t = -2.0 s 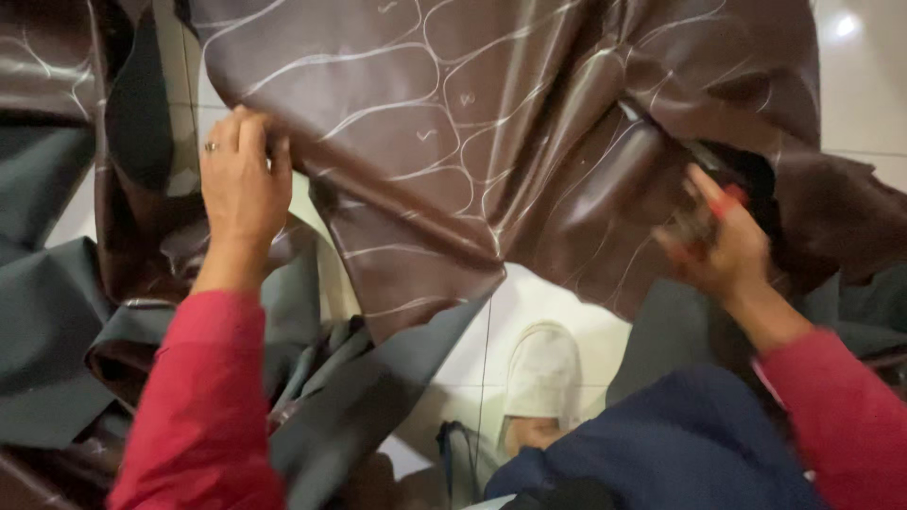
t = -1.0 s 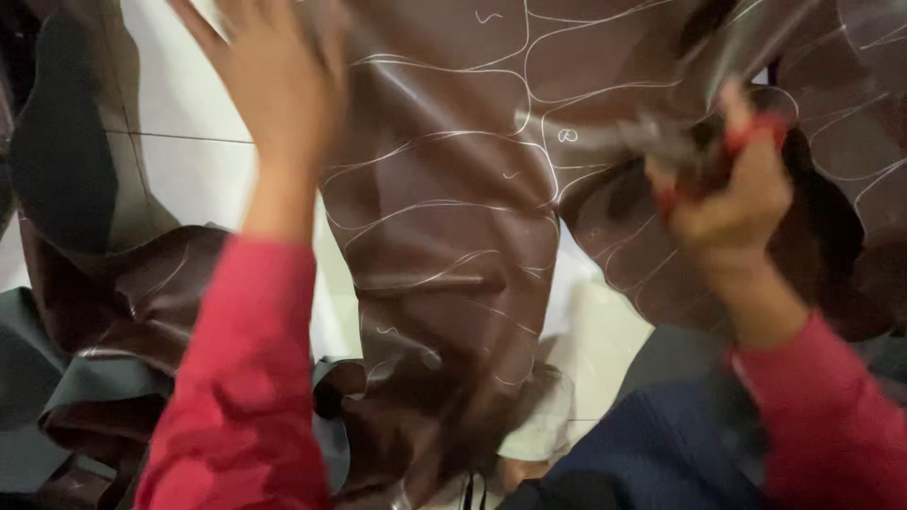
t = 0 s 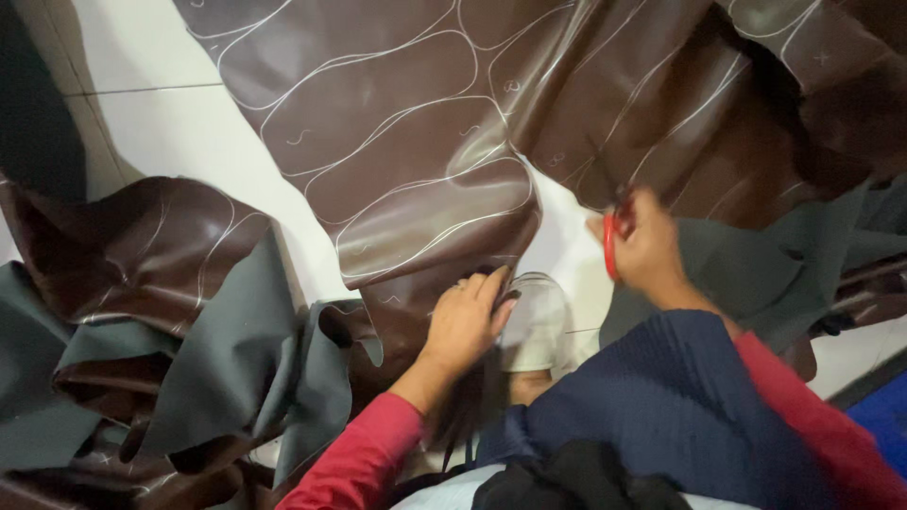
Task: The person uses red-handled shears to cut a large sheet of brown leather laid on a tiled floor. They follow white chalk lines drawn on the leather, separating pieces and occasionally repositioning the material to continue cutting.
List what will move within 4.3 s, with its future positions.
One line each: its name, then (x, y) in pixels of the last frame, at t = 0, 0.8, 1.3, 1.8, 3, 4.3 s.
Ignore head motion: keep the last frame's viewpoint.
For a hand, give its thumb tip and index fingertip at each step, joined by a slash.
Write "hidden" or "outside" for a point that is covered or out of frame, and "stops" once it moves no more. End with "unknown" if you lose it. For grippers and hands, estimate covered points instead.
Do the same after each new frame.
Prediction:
red-handled shears: (615, 213) (666, 217) (607, 210) (584, 288) (526, 256) (528, 264)
large brown leather sheet with chalk outlines: (510, 113) (503, 130) (471, 141) (472, 152) (467, 165) (482, 170)
left hand: (511, 305)/(502, 267) (397, 140)/(379, 116) (297, 125)/(229, 78) (498, 283)/(505, 246) (494, 333)/(507, 311) (489, 337)/(505, 315)
right hand: (590, 226)/(620, 209) (630, 229)/(685, 191) (583, 228)/(619, 186) (574, 298)/(569, 292) (518, 262)/(526, 286) (516, 270)/(506, 283)

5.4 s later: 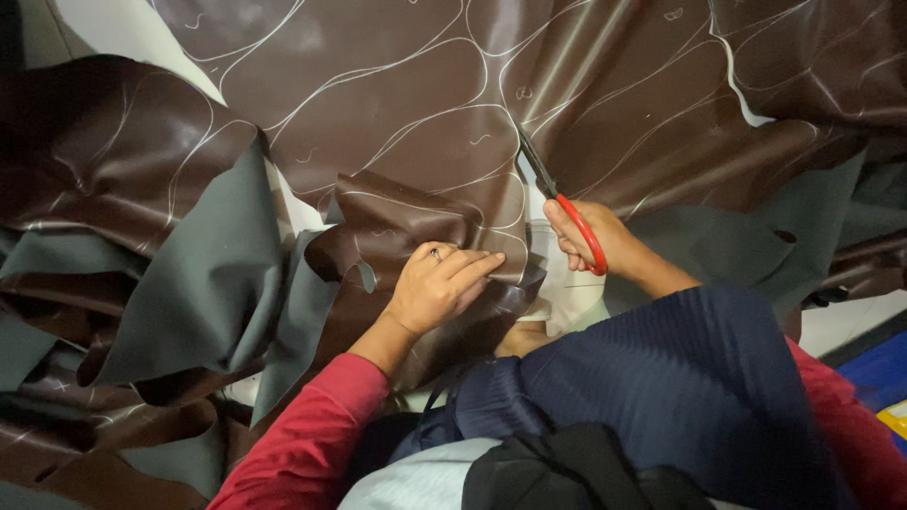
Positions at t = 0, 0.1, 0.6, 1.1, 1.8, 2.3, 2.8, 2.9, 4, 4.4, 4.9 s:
red-handled shears: (558, 198) (558, 197) (541, 165) (544, 166) (526, 130) (535, 127) (522, 99) (520, 100) (476, 88) (493, 81) (511, 80)
large brown leather sheet with chalk outlines: (496, 92) (495, 92) (493, 89) (493, 93) (495, 85) (493, 85) (489, 83) (486, 83) (491, 54) (494, 28) (492, 28)
left hand: (482, 279)/(500, 256) (482, 278)/(500, 254) (493, 285)/(509, 261) (493, 287)/(507, 263) (490, 293)/(513, 268) (484, 294)/(506, 268) (483, 295)/(504, 269) (482, 295)/(503, 269) (377, 286)/(380, 273) (364, 280)/(354, 265) (375, 287)/(385, 253)
right hand: (550, 204)/(563, 238) (550, 203)/(564, 238) (535, 175)/(546, 205) (535, 175)/(552, 212) (523, 135)/(527, 182) (531, 134)/(545, 176) (519, 109)/(534, 151) (515, 109)/(533, 149) (473, 84)/(462, 140) (486, 88)/(494, 135) (503, 88)/(521, 133)

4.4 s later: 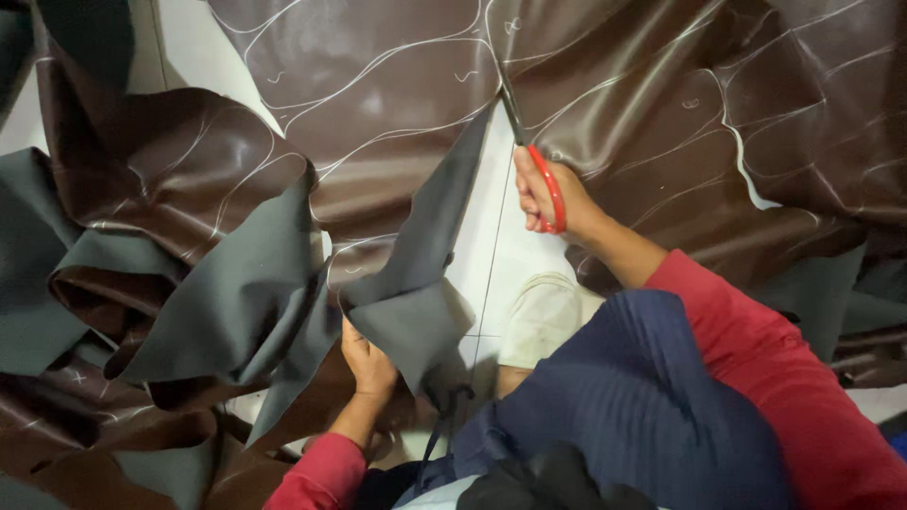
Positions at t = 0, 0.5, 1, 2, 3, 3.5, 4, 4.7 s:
red-handled shears: (527, 144) (543, 145) (549, 144) (531, 119) (518, 97) (509, 102) (513, 56) (529, 49)
large brown leather sheet with chalk outlines: (531, 99) (521, 102) (507, 95) (490, 1) stops
left hand: (381, 313)/(374, 297) (393, 321)/(407, 289) (494, 158)/(449, 103) (513, 201)/(497, 143) (505, 195)/(494, 147) stops
right hand: (520, 150)/(522, 191) (535, 151)/(547, 192) (545, 151)/(557, 193) (525, 127)/(528, 167) (511, 104)/(513, 148) (506, 108)/(500, 150) (511, 54)/(506, 113) (527, 52)/(542, 106)

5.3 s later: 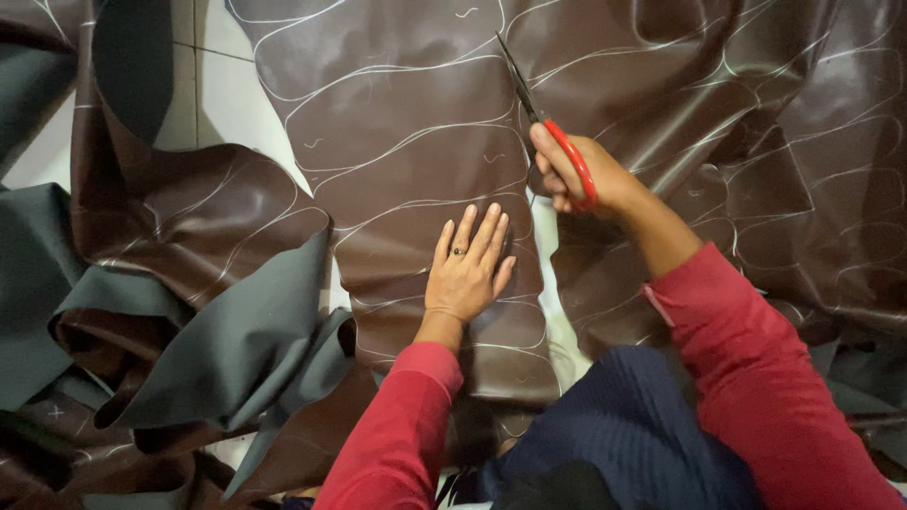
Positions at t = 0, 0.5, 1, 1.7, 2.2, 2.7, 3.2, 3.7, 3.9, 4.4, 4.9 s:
red-handled shears: (543, 122) (514, 100) (515, 102) (528, 65) (530, 63) (519, 26) (511, 4) (494, 6) (498, 2) outside outside
right hand: (537, 128)/(547, 173) (513, 100)/(499, 151) (512, 103)/(501, 153) (527, 61)/(527, 119) (527, 66)/(531, 121) (510, 19)/(520, 86) outside/(498, 61) outside/(476, 58) outside/(482, 55) outside/(493, 1) outside/(528, 12)

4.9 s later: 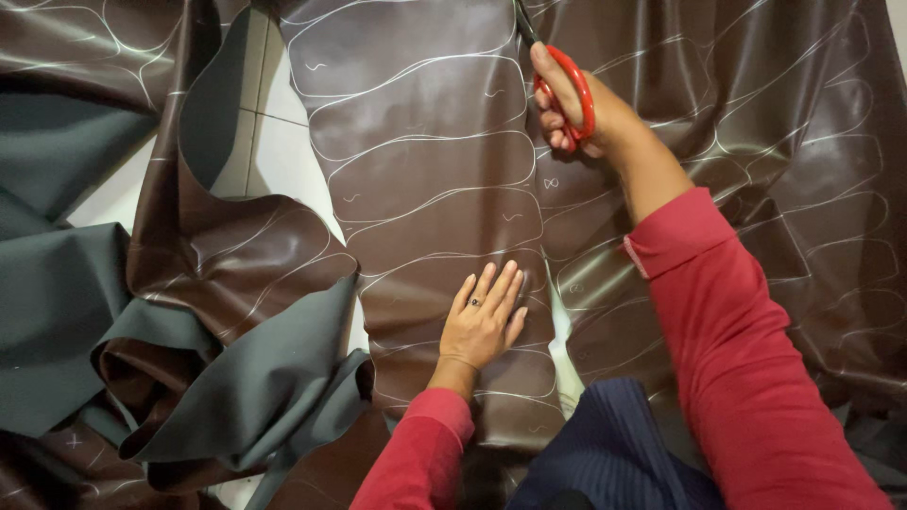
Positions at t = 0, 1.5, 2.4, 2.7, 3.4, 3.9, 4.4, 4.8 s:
red-handled shears: (546, 57) (650, 333) (751, 318) (799, 327) (770, 306) (743, 314) (771, 388) (786, 417)
large brown leather sheet with chalk outlines: (567, 201) (730, 266) (649, 248) (550, 225) (521, 212) (571, 204) (572, 220) (579, 231)
left hand: (526, 304)/(523, 265) (417, 249)/(404, 208) (506, 228)/(502, 164) (356, 137)/(382, 76) (592, 411)/(603, 393) (44, 507)/(85, 480) (146, 335)/(118, 299) (468, 288)/(476, 221)
right hand: (532, 38)/(547, 100) (635, 358)/(659, 369) (727, 328)/(716, 343) (760, 329)/(761, 338) (734, 308)/(759, 307) (716, 317)/(754, 320) (739, 367)/(780, 386) (747, 404)/(782, 421)

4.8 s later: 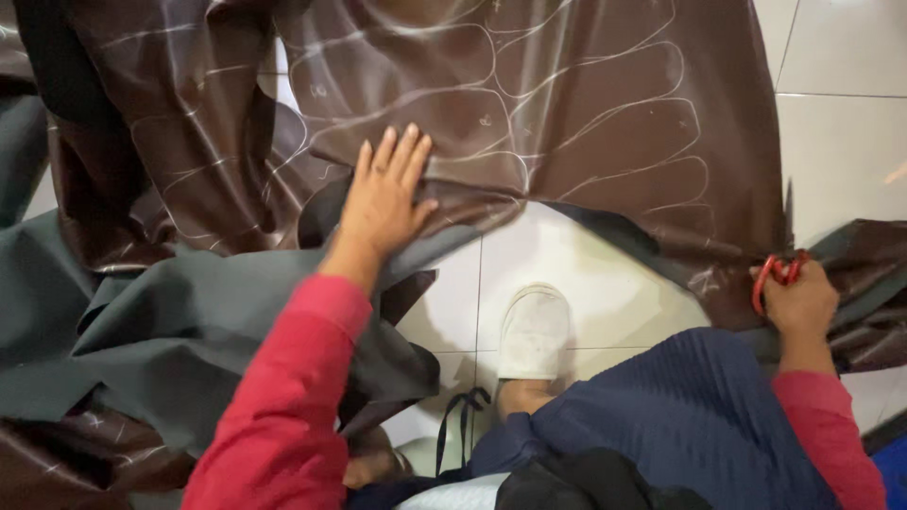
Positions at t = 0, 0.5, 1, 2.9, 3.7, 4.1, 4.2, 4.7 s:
red-handled shears: (784, 255) (699, 276) (608, 289) (690, 39) (553, 188) (547, 178) (544, 177) (537, 182)
large brown leather sheet with chalk outlines: (524, 106) (518, 148) (526, 151) (515, 63) (489, 106) stops
left hand: (439, 202)/(427, 130) (508, 293)/(505, 263) (457, 275)/(439, 253) outside (502, 247)/(500, 203) (497, 251)/(500, 207) (495, 252)/(498, 208) (484, 253)/(489, 210)
right hand: (743, 253)/(781, 260) (727, 240)/(697, 248) (586, 305)/(594, 292) (671, 49)/(658, 61) (544, 185)/(536, 218) (543, 174)/(533, 213) (543, 175)/(530, 213) (533, 182)/(523, 222)

